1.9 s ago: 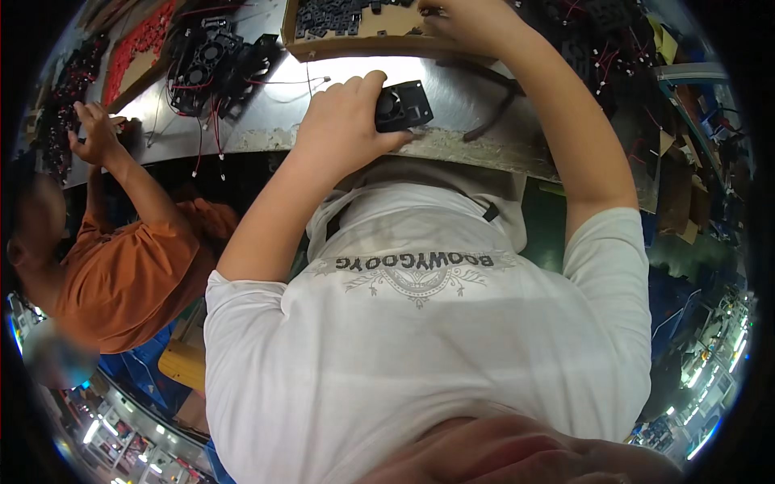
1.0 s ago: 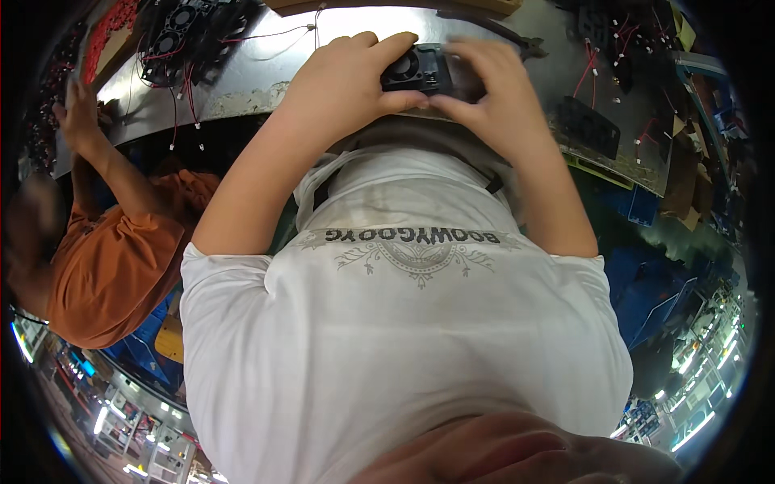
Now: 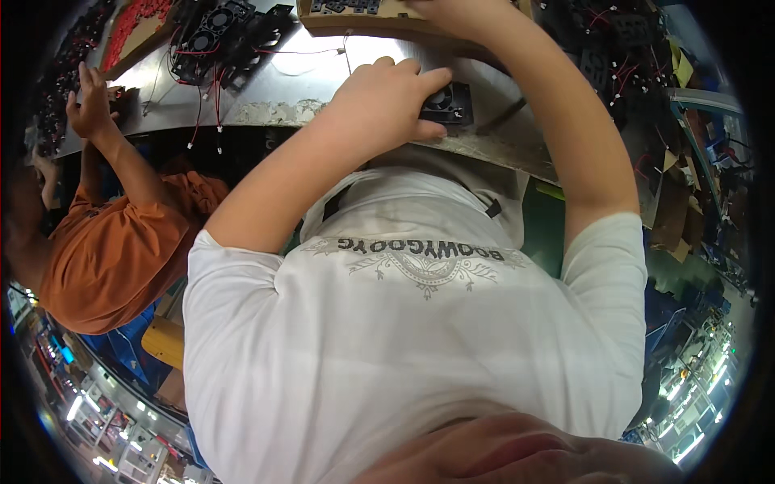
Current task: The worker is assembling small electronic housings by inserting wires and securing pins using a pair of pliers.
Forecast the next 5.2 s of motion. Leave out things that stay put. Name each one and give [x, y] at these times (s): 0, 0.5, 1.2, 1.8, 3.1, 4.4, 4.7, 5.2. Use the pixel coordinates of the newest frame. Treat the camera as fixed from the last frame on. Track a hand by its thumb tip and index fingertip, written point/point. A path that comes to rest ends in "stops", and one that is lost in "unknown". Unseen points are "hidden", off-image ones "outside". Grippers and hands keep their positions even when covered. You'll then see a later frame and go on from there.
dark long-handled pliers: [506, 106] [506, 106] [506, 106] [500, 108] [508, 110] [514, 130] [478, 126] [504, 129]
left hand: [428, 132]/[439, 77] [430, 133]/[437, 77] [427, 128]/[442, 71] [416, 124]/[429, 70] [439, 137]/[438, 92] [442, 125]/[441, 86] [454, 134]/[468, 101] [434, 131]/[434, 92]
right hand: [414, 14]/[411, 10] [421, 4]/outside [462, 117]/[463, 101] [475, 106]/[482, 54] [626, 122]/[492, 87] [577, 182]/[469, 114] [596, 76]/[432, 105] [612, 217]/[497, 62]

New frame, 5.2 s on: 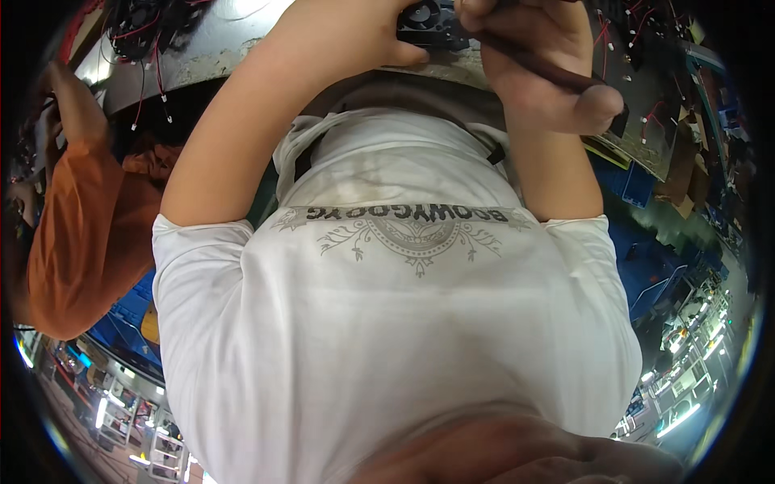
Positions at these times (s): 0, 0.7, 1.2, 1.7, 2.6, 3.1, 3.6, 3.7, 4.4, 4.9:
black fan housing with wires: [426, 22] [418, 24] [431, 38] [424, 35] [427, 38] outside stops
dark long-handled pliers: [515, 42] [508, 40] [532, 36] [524, 141] [524, 28] outside stops
black fan housing with wires: [618, 112] [618, 112] [618, 112] [618, 112] [618, 112] [589, 88] [476, 46] [439, 33] [437, 59] [457, 40]
left hand: [417, 58]/[414, 12] [411, 52]/[421, 9] [418, 70]/[428, 14] [424, 67]/[426, 15] [421, 68]/[391, 18] outside [512, 141]/[571, 130] [516, 144]/[575, 113] [402, 87]/[421, 35] [440, 77]/[441, 5]
right hand: [651, 178]/outside [660, 107]/outside [684, 71]/outside [541, 231]/[512, 102] [656, 45]/outside [564, 84]/[594, 38] [538, 121]/[521, 74] [515, 123]/[480, 89] outside [512, 59]/[503, 46]

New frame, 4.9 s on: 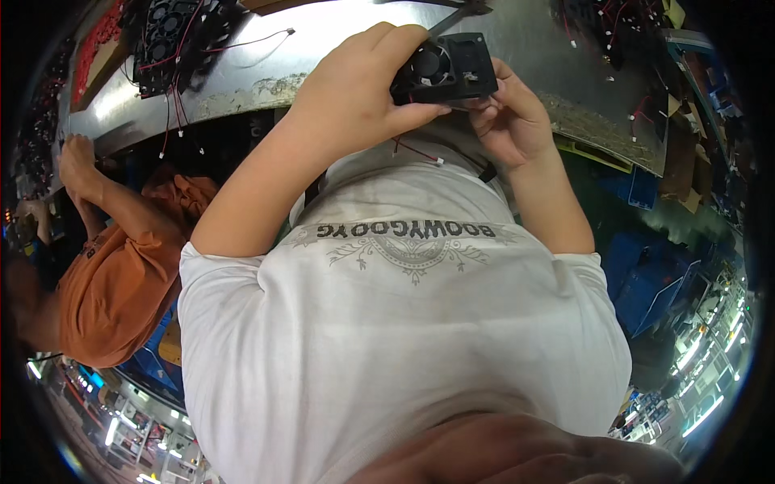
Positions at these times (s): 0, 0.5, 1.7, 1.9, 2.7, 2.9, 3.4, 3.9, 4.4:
black fan housing with wires: [442, 69] [424, 81] [399, 66] [396, 65] [405, 69] [409, 69] [401, 63] stops
left hand: [429, 105]/[424, 38] [423, 125]/[418, 45] [401, 97]/[403, 42] [401, 98]/[403, 43] [406, 101]/[406, 48] [405, 99]/[407, 48] [401, 94]/[400, 45] [401, 95]/[393, 45] [400, 96]/[393, 45]
right hand: [493, 81]/[484, 69] [463, 108]/[470, 92] [435, 77]/[434, 69] [433, 78]/[435, 70] outside outside [447, 75]/[448, 55] [430, 83]/[430, 68] [439, 85]/[432, 76]

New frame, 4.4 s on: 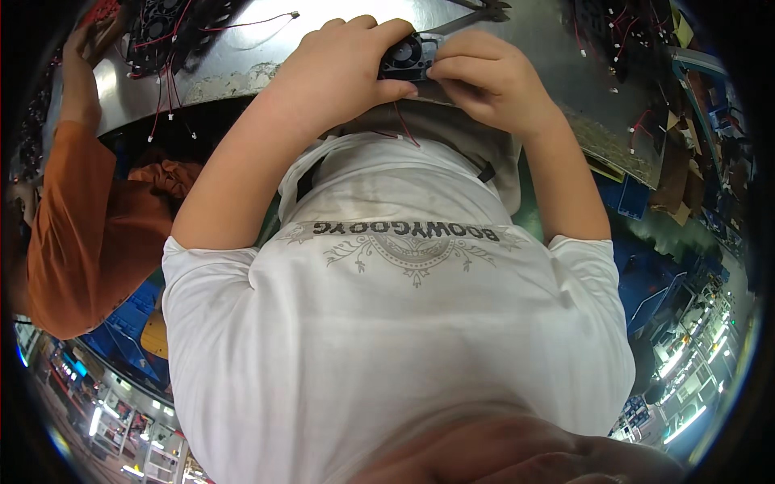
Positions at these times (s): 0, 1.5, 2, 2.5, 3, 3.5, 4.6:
dark long-handled pliers: [472, 15] [505, 59] [493, 48] [520, 58] [562, 59] [486, 48] [495, 41]
right hand: [444, 81]/[437, 72] [506, 94]/[519, 35] [468, 65]/[499, 13] [490, 90]/[526, 33] [566, 41]/[571, 28] [652, 72]/[569, 42] [639, 31]/[536, 8]

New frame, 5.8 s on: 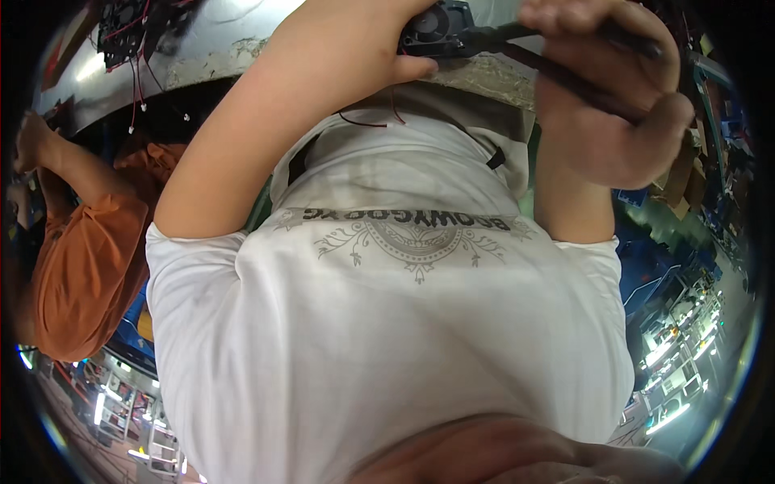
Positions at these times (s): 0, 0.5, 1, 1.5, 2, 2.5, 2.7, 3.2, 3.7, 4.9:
dark long-handled pliers: [527, 46] [524, 47] [520, 40] [536, 32] [538, 44] [550, 83] [533, 77] [531, 88] [533, 95] [538, 91]
left hand: [420, 65]/[414, 14] [422, 66]/[415, 15] [419, 67]/[409, 17] [416, 73]/[434, 23] [415, 69]/[418, 16] [421, 65]/[422, 12] [419, 64]/[418, 13] [424, 73]/[411, 25] stops
right hand: [715, 157]/[631, 17] [666, 117]/outside [707, 168]/outside [690, 40]/outside [686, 72]/[631, 1] [670, 203]/[669, 92] [657, 179]/[642, 70] [637, 200]/[635, 78] [605, 227]/[616, 68] [618, 172]/[605, 55]

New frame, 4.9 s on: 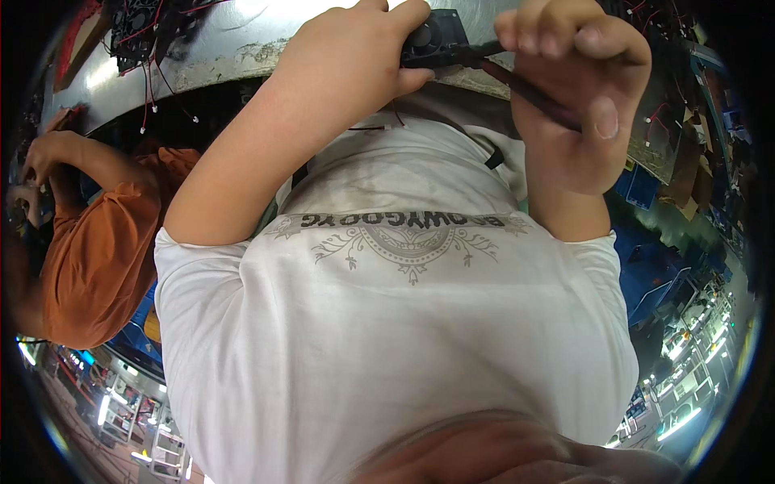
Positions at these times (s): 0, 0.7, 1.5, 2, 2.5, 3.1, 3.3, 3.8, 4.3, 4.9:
dark long-handled pliers: [504, 65] [583, 83] outside stops
black fan housing with wires: [431, 39] outside outside stops
black fan housing with wires: hidden hidden [670, 68] [541, 50] [427, 21] [429, 12] [438, 14] [438, 21] [431, 11] [406, 4]
small black plastic socket: hidden hidden hidden hidden hidden [466, 47] [473, 51] [473, 58] [471, 42] [454, 23]
left hand: [418, 74]/[404, 28] outside [329, 7]/outside [491, 98]/[580, 59] [387, 54]/outside [432, 63]/outside [440, 66]/outside [441, 73]/outside [435, 54]/outside [426, 47]/outside
right hand: [594, 134]/[575, 28] [503, 77]/[533, 15] [669, 69]/[667, 56] [566, 80]/[595, 79] outside [495, 20]/[489, 16] [496, 24]/[492, 18] [486, 57]/[496, 28] [477, 39]/[486, 25] [465, 23]/[467, 12]

